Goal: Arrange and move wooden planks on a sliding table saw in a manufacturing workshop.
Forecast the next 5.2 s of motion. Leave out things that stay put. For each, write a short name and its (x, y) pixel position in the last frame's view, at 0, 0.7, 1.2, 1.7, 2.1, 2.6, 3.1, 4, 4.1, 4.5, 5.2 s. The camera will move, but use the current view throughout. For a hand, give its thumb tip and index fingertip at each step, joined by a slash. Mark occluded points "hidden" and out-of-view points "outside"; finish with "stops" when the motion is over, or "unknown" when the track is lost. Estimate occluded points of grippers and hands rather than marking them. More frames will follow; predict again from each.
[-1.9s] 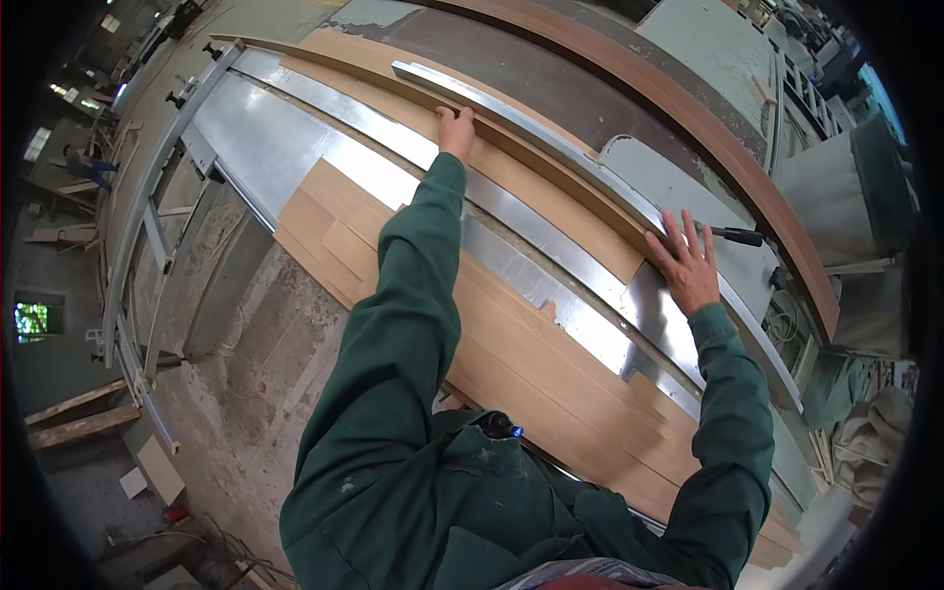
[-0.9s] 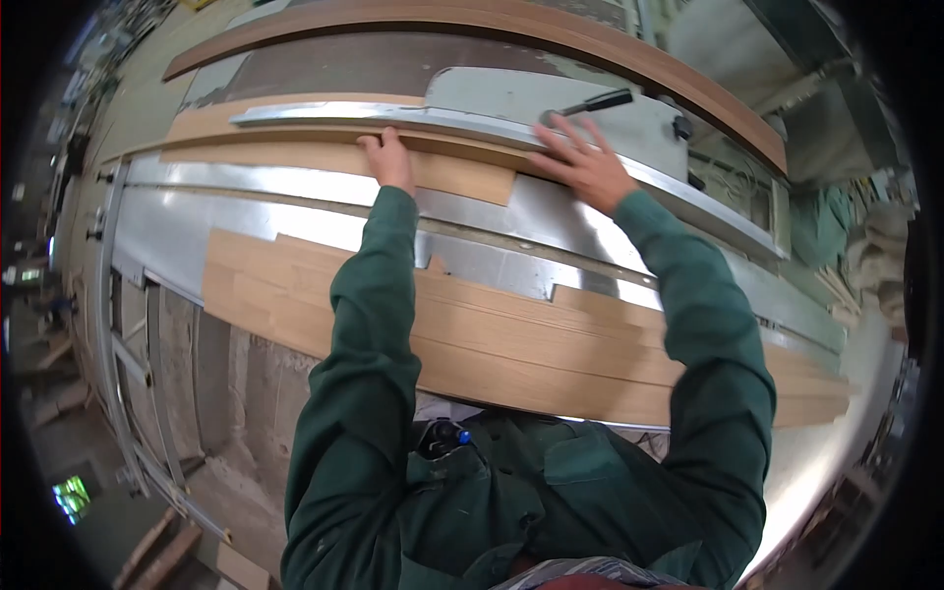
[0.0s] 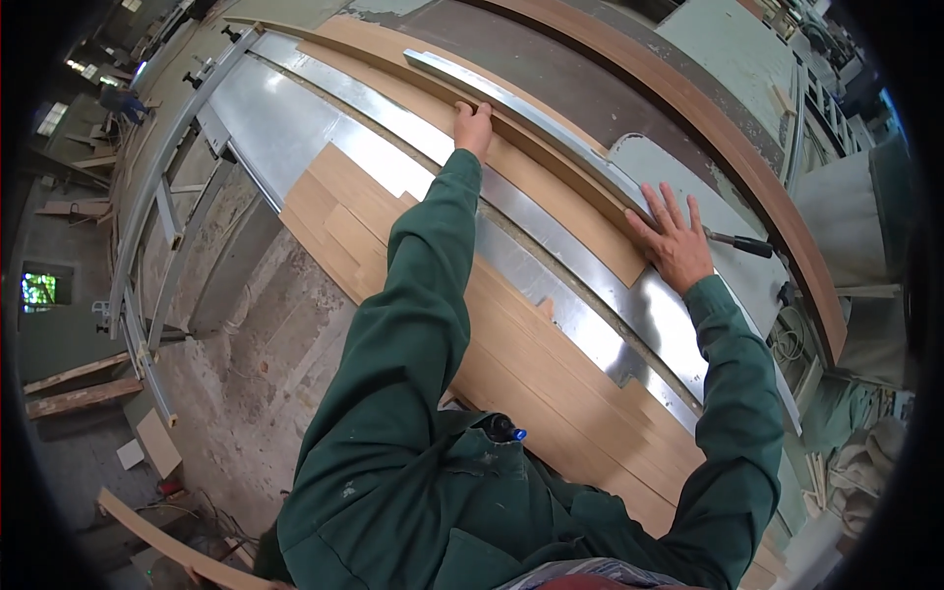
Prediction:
long light wooden plank: (460, 97) (486, 106) (447, 89) (428, 85) (418, 82) (408, 75) (406, 72) (349, 66) (380, 67) (330, 205) (292, 407)
left hand: (485, 101)/(477, 103) (580, 153)/(541, 141) (550, 137)/(515, 129) (517, 117)/(484, 113) (492, 101)/(464, 102) unknown
right hand: (655, 250)/(630, 213) (662, 236)/(634, 195) (640, 226)/(607, 189) (607, 197)/(573, 164) (582, 171)/(544, 140) (560, 161)/(521, 122) (536, 133)/(496, 103) (473, 108)/(477, 99) (502, 137)/(504, 126) (457, 362)/(441, 335) (313, 422)/(321, 397)

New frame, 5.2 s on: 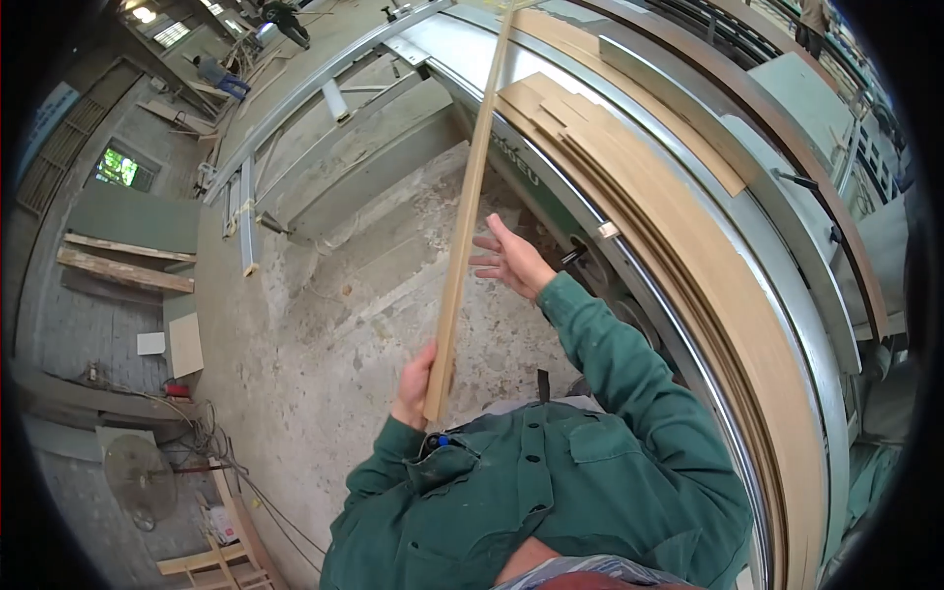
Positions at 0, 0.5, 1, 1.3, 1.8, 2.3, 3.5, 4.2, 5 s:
long light wooden plank: (468, 214) (442, 252) (458, 246) (473, 224) (463, 360) (430, 486) (320, 577) (268, 556) (199, 509)
left hand: (431, 342)/(454, 348) (425, 393)/(433, 377) (434, 428)/(436, 413) (449, 404)/(451, 391) (464, 420)/(456, 406) (437, 489)/(434, 467) (320, 558)/(323, 541) (276, 529)/(280, 526) (218, 498)/(223, 491)
right hand: (494, 220)/(486, 230) (419, 318)/(450, 300) (449, 253)/(452, 260) (447, 320)/(456, 317) (466, 230)/(469, 242) (420, 322)/(422, 318) (346, 454)/(365, 445) (298, 473)/(317, 467) (251, 450)/(267, 444)

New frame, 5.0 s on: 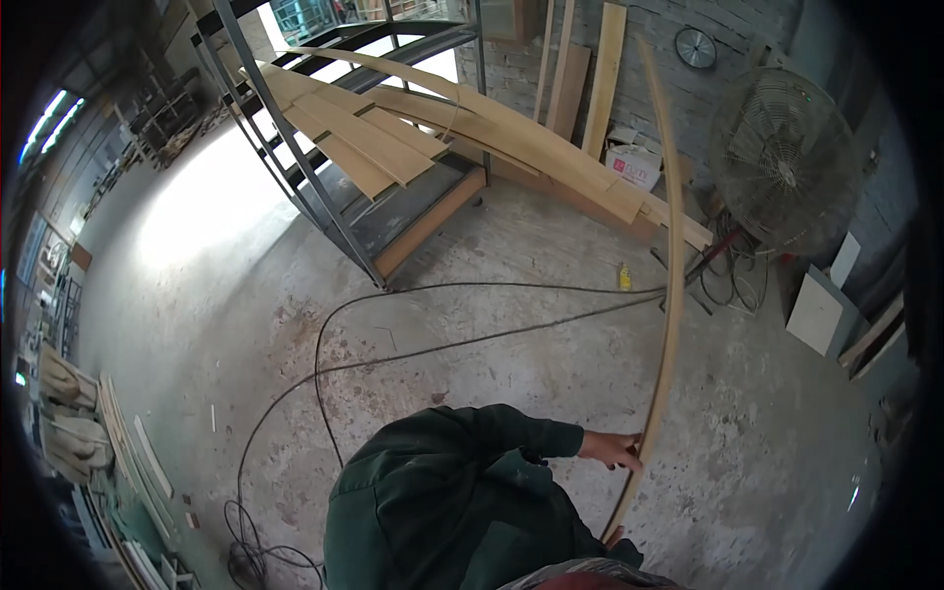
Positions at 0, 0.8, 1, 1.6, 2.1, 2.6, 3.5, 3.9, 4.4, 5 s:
long light wooden plank: (674, 288) (551, 197) (532, 183) (507, 167) (497, 159) (487, 163) (383, 131) (353, 96) stops
light wooden plank with loose edging: (494, 112) (494, 112) (494, 112) (494, 112) (494, 112) (494, 112) (494, 112) (494, 112) (500, 156) (450, 127)
thin wood edging strip: hidden hidden hidden hidden hidden hidden hidden hidden (476, 83) (437, 115)
left hand: (635, 469)/(644, 446) (609, 300)/(624, 293) (609, 296)/(616, 272) (572, 216)/(583, 190) (555, 197)/(568, 170) (564, 218)/(557, 185) (508, 259)/(504, 227) (560, 269)/(577, 234) (698, 156)/(710, 142) (434, 160)/(418, 155)
right hand: (632, 523)/(615, 534) (686, 477)/(685, 487) (701, 435)/(702, 448) (744, 437)/(771, 383) (779, 428)/(801, 373) (756, 415)/(775, 343) (553, 259)/(550, 212) (496, 158)/(503, 130) (589, 189)/(582, 186) (579, 178)/(541, 169)

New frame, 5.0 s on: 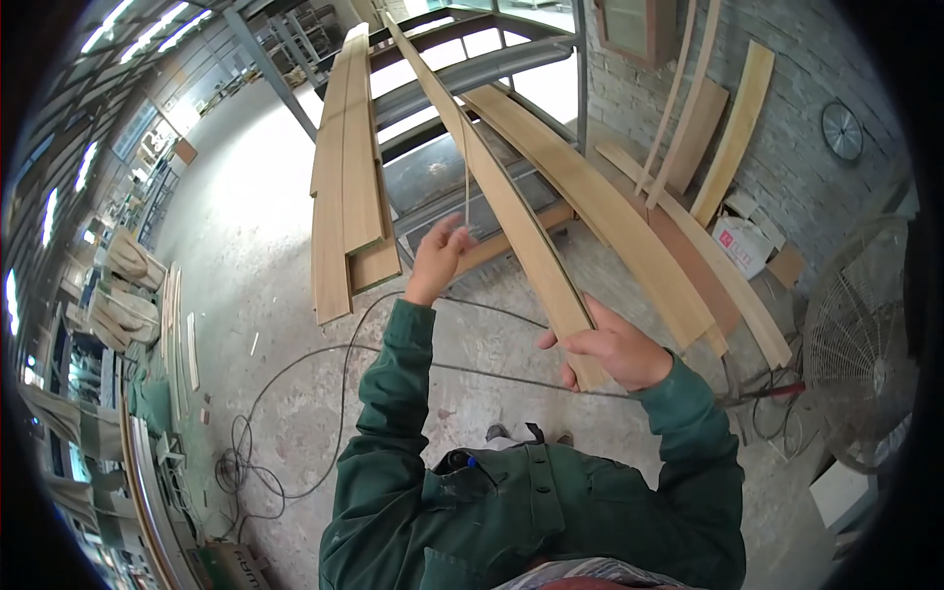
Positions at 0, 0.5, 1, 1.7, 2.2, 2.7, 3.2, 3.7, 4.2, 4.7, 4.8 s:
light wooden plank with loose edging: (494, 184) (458, 177) (458, 196) (456, 203) (445, 203) (430, 207) (419, 209) (429, 210) (467, 216) (485, 208) (482, 204)
thin wood edging strip: (466, 177) (458, 232) (465, 248) (475, 271) (477, 269) (477, 276) (483, 282) (479, 278) (505, 290) (545, 271) (539, 257)
left hand: (458, 226)/(449, 211) (475, 258)/(501, 254) (537, 330)/(554, 346) (528, 352)/(543, 358) (531, 366)/(545, 349) (529, 360)/(544, 357) (544, 381)/(558, 382) (532, 391)/(545, 390) (541, 376)/(548, 381) (553, 378)/(569, 382) (535, 382)/(556, 389)
right hand: (574, 346)/(547, 303) (555, 332)/(553, 275) (576, 309)/(557, 278) (582, 309)/(565, 278) (584, 311)/(563, 287) (584, 312)/(561, 290) (584, 311)/(562, 293) (582, 311)/(561, 293) (609, 305)/(558, 313) (599, 313)/(564, 324) (593, 323)/(564, 337)

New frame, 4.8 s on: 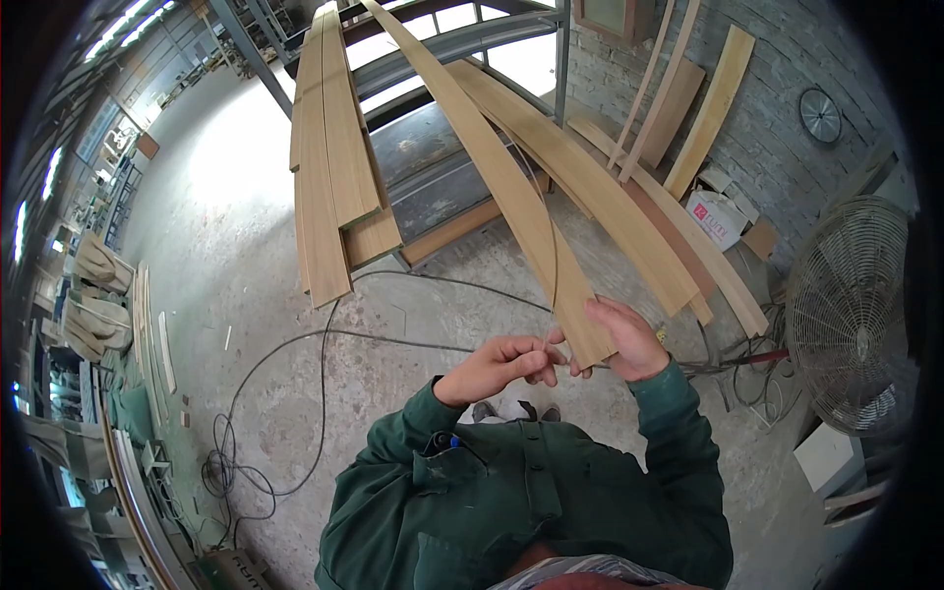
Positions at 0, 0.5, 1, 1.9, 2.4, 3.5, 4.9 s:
light wooden plank with loose edging: (501, 174) (487, 92) (398, 281) hidden hidden hidden hidden
thin wood edging strip: (552, 229) (424, 132) hidden hidden hidden hidden hidden
left hand: (543, 357)/(562, 363) (521, 383)/(538, 374) (411, 498)/(419, 481) outside outside/(174, 589) outside outside
right hand: (597, 295)/(566, 310) (538, 173)/(516, 184) (539, 400)/(537, 397) (347, 478)/(343, 476) (241, 501)/(240, 499) (178, 574)/(172, 579) (138, 522)/(136, 523)

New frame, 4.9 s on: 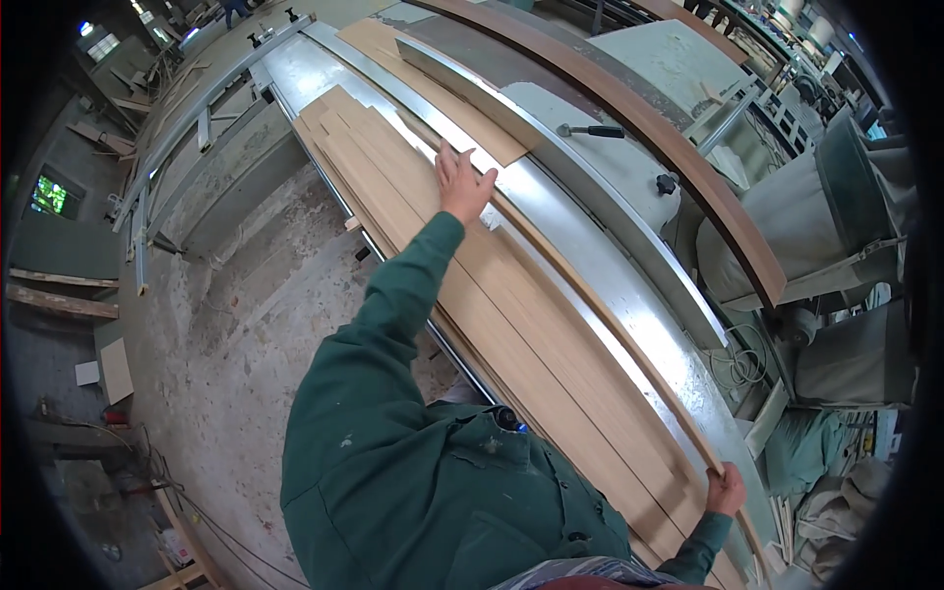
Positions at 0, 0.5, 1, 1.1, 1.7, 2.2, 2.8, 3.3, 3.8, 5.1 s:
long light wooden plank: (590, 295) (614, 264) (624, 245) (623, 246) (614, 232) (601, 217) (586, 201) (579, 186) (569, 181) (513, 124)
left hand: (497, 175)/(466, 153) (531, 165)/(489, 150) (550, 147)/(520, 137) (545, 143)/(516, 133) (531, 132)/(504, 124) (524, 124)/(498, 119) (506, 110)/(481, 106) (494, 102)/(472, 99) (486, 95)/(464, 93) (458, 73)/(440, 72)
right hand: (711, 475)/(720, 470) (732, 446)/(740, 439) (728, 431)/(738, 424) (728, 428)/(737, 421) (724, 417)/(734, 413) (723, 410)/(733, 406) (716, 396)/(727, 393) (717, 391)/(727, 388) (714, 314)/(719, 291) (574, 185)/(549, 144)

